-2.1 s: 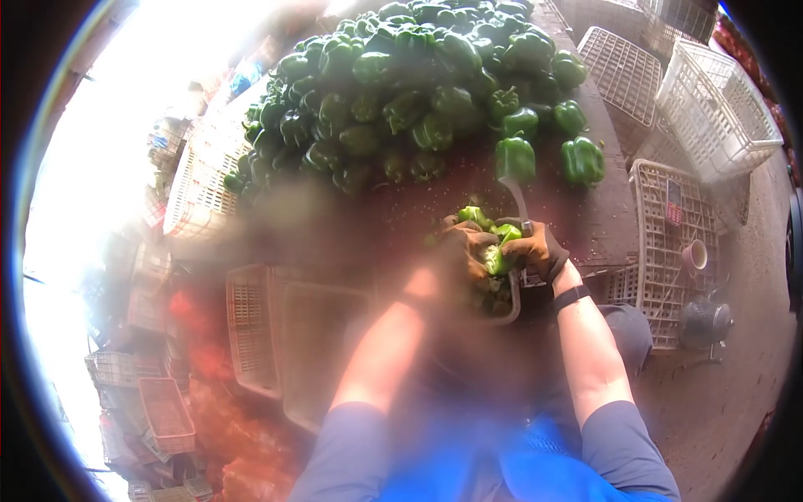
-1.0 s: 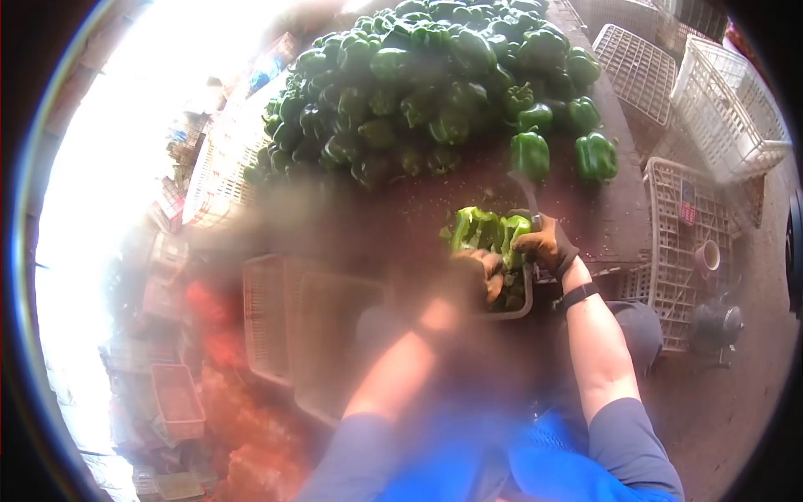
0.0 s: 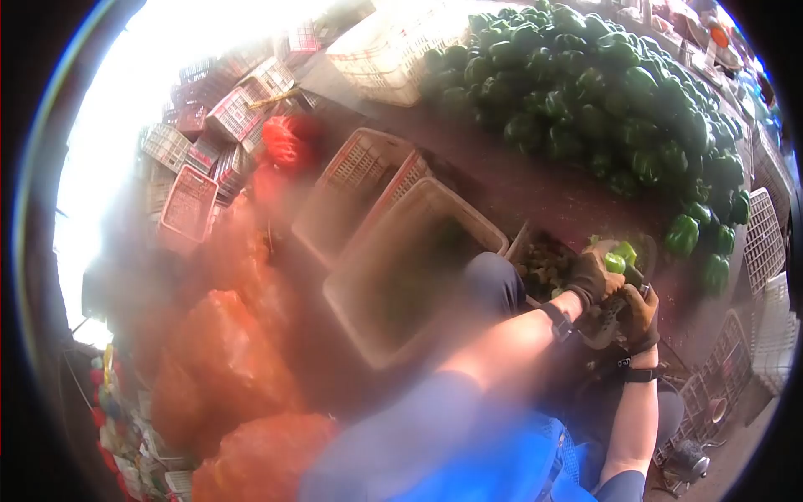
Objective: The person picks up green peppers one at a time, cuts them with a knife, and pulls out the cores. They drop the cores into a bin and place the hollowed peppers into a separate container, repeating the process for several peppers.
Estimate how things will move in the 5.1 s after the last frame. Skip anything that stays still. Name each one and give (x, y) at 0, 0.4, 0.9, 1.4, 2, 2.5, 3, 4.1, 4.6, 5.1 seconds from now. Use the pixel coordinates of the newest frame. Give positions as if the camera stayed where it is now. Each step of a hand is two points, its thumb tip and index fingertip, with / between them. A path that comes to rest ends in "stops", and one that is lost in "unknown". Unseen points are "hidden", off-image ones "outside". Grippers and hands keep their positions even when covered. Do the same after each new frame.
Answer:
curved knife: (649, 266) (707, 258) (740, 302) (721, 309) (717, 285) (717, 273) (725, 275) (722, 264) (729, 276) hidden
green bell pepper: (619, 259) (459, 212) hidden hidden hidden hidden hidden hidden hidden hidden
left hand: (622, 274)/(614, 242) (466, 220)/(459, 194) (599, 388)/(604, 375) (588, 379)/(595, 367) (577, 397)/(574, 389) (592, 323)/(605, 296) (545, 332)/(553, 320) (557, 342)/(557, 338) (635, 326)/(639, 315) (675, 262)/(692, 223)
right hand: (627, 287)/(623, 277) (683, 275)/(680, 255) (723, 309)/(722, 298) (710, 327)/(715, 313) (708, 302)/(712, 293) (710, 294)/(710, 289) (712, 298)/(713, 291) (707, 282)/(709, 276) (717, 296)/(717, 290) (707, 291)/(712, 280)

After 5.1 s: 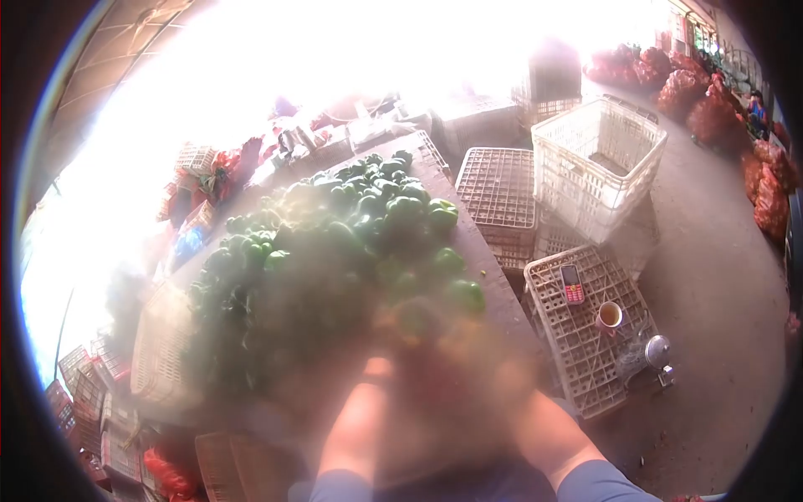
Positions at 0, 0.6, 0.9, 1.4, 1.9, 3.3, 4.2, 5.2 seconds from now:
curved knife: hidden hidden hidden (396, 392) (393, 395) (368, 373) (375, 368) (358, 381)
green bell pepper: (417, 319) (379, 395) (367, 404) (372, 393) (361, 399) (343, 400) (360, 406) (329, 407)
left hand: (420, 342)/(402, 303) (399, 416)/(370, 385) (382, 416)/(360, 395) (384, 406)/(363, 391) (378, 404)/(358, 395) (340, 403)/(340, 398) (363, 423)/(343, 384) (324, 409)/(312, 389)
right hand: (442, 343)/(444, 325) (384, 383)/(385, 387) (380, 392)/(382, 389) (394, 402)/(396, 391) (397, 410)/(400, 399) (357, 405)/(355, 395) (368, 406)/(369, 381) (356, 416)/(353, 391)

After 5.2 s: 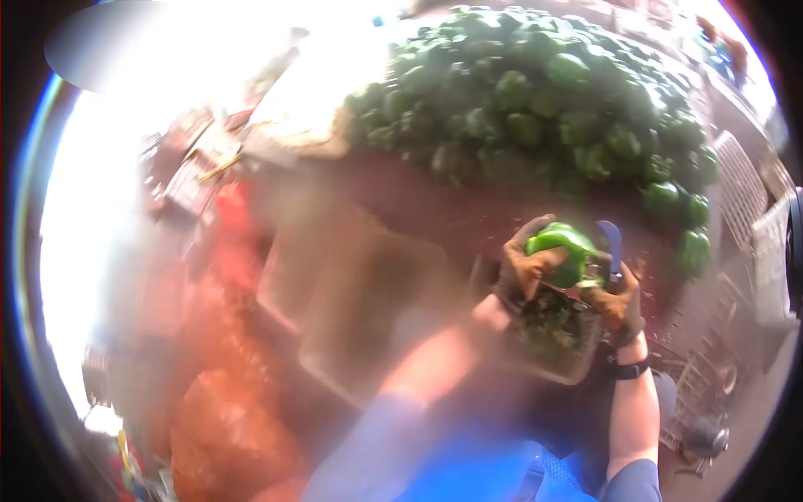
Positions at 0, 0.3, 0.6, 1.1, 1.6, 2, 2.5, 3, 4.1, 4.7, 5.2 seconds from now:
curved knife: (615, 251) (572, 282) (588, 272) (721, 284) (724, 273) (602, 270) (583, 279) (605, 264) (613, 253) (621, 246) (636, 248)
green bell pepper: (561, 254) (425, 229) hidden hidden hidden hidden hidden hidden hidden hidden hidden
green bell pepper: (693, 252) (693, 252) (693, 252) (693, 252) (670, 252) (571, 267) (568, 261) (564, 255) (575, 267) (577, 268) (594, 275)
pale pepper core: (590, 284) (559, 321) hidden hidden hidden hidden hidden hidden hidden hidden hidden
left hand: (561, 252)/(553, 220) (422, 225)/(414, 200) (393, 243)/(376, 223) (696, 258)/(682, 221) (677, 282)/(671, 235) (580, 294)/(568, 248) (573, 282)/(557, 241) (564, 265)/(549, 237) (575, 282)/(576, 248) (571, 279)/(571, 244) (583, 312)/(590, 276)
right hand: (583, 285)/(594, 255) (564, 317)/(567, 303) (584, 301)/(586, 288) (701, 289)/(704, 279) (708, 289)/(706, 278) (600, 296)/(602, 282) (578, 299)/(588, 272) (590, 293)/(602, 272) (585, 292)/(589, 255) (595, 278)/(593, 263) (607, 273)/(601, 262)

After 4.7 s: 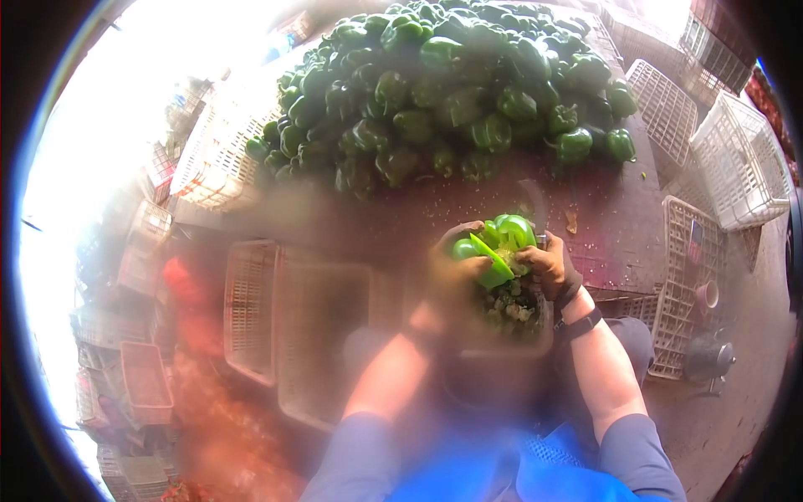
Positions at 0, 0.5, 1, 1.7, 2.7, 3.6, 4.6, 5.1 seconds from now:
curved knife: (538, 211) (555, 208) (555, 204) (526, 225) (524, 213) (538, 214) (517, 220) (537, 221)
green bell pepper: (497, 247) (518, 248) (516, 251) (507, 258) (499, 254) (491, 248) (504, 251) (490, 255)
left hand: (489, 262)/(481, 227) (516, 289)/(508, 253) (502, 300)/(494, 256) (511, 270)/(502, 254) (489, 261)/(486, 247) (480, 248)/(484, 235) (501, 267)/(492, 252) (480, 253)/(485, 242)

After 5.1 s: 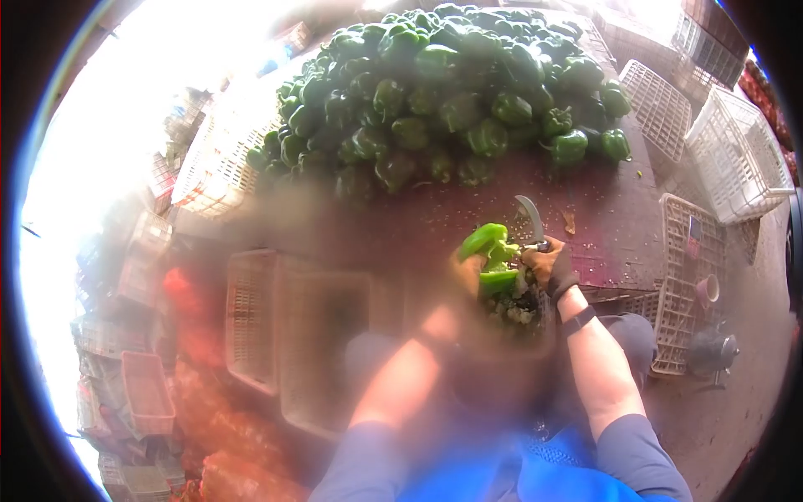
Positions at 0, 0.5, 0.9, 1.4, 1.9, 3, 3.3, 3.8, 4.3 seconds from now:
curved knife: (536, 222) (525, 232) (671, 217) (675, 212) (655, 191) (633, 163) (617, 168) (535, 215) (544, 239)
green bell pepper: (491, 257) (327, 273) hidden hidden hidden hidden hidden hidden hidden
long green bell pepper: (523, 69) (523, 69) (523, 69) (523, 69) (523, 69) (511, 59) (536, 118) (517, 228) (523, 229)
left hand: (480, 256)/(485, 245) (316, 277)/(316, 261) (379, 261)/(357, 236) (574, 231)/(575, 209) (492, 307)/(498, 281) (534, 66)/(487, 55) (556, 148)/(520, 88) (541, 251)/(507, 204) (546, 248)/(513, 207)
right hand: (521, 253)/(522, 251) (523, 262)/(523, 260) (656, 204)/(644, 196) (663, 202)/(653, 195) (641, 218)/(634, 199) (630, 197)/(627, 180) (616, 194)/(607, 184) (543, 235)/(536, 222) (540, 250)/(544, 226)

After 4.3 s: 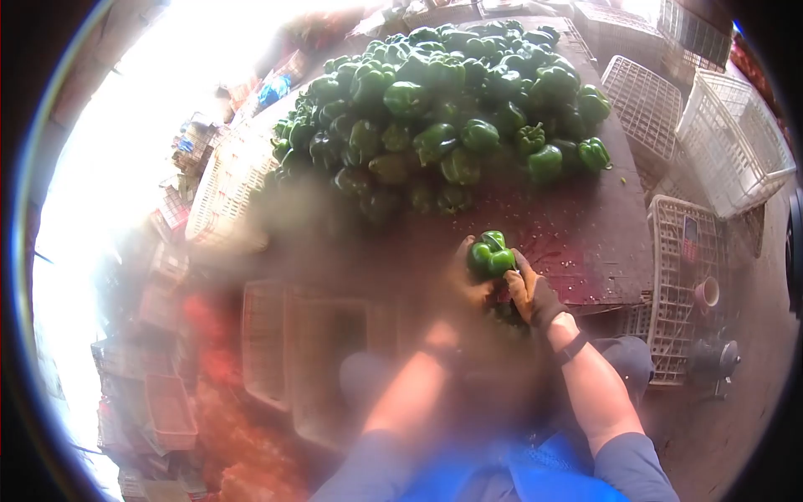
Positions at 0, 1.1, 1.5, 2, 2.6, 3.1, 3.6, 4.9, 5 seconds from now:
curved knife: (514, 264) (519, 282) (516, 241) (529, 235) (528, 238) (525, 238) (522, 242) (523, 232) (520, 232)
long green bell pepper: (491, 256) (473, 252) (492, 262) (484, 265) (485, 270) (486, 272) (483, 276) (441, 276) (428, 277)
left hand: (509, 276)/(478, 237) (478, 246)/(453, 230) (494, 269)/(480, 243) (477, 266)/(463, 251) (479, 271)/(475, 269) (480, 285)/(466, 267) (487, 294)/(466, 264) (436, 270)/(441, 258) (419, 274)/(409, 258)
right hand: (509, 275)/(516, 250) (507, 296)/(514, 278) (498, 291)/(504, 256) (505, 279)/(505, 256) (503, 272)/(502, 267) (509, 276)/(503, 266) (501, 279)/(503, 273) (494, 285)/(500, 251) (495, 289)/(499, 250)

